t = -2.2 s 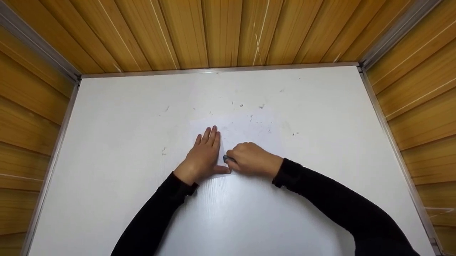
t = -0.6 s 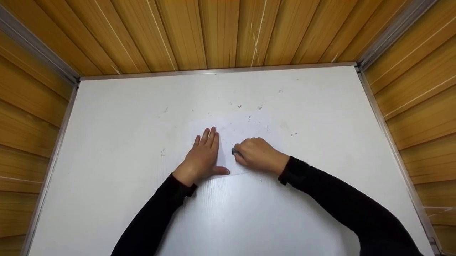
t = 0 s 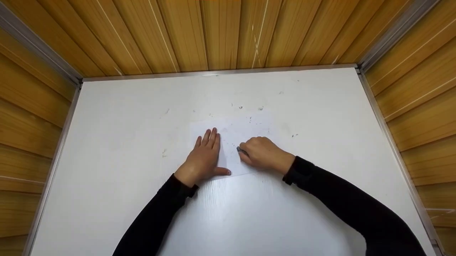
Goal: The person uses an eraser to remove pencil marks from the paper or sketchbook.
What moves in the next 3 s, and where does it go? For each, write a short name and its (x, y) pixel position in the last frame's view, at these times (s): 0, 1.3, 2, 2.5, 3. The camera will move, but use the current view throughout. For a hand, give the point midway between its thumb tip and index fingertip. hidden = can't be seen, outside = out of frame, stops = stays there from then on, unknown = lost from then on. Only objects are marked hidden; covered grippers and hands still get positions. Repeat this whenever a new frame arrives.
small blue-gray eraser: (239, 149) (251, 153) (248, 161) (256, 150) (253, 149)
right hand: (247, 159) (260, 160) (261, 164) (266, 159) (263, 158)

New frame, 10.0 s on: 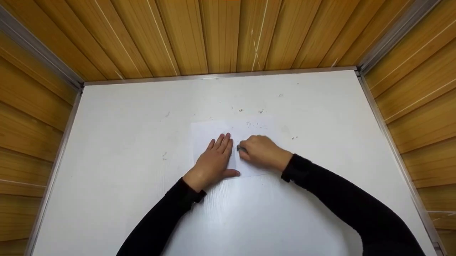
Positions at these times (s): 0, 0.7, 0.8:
small blue-gray eraser: (239, 148) (259, 125) (246, 137)
right hand: (248, 152) (264, 135) (254, 145)

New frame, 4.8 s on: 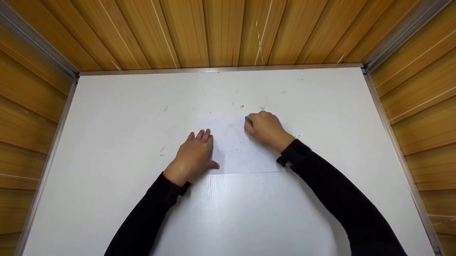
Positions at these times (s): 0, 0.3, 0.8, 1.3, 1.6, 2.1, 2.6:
small blue-gray eraser: hidden (259, 122) (263, 122) (259, 125) (258, 125) (260, 126) (278, 124)

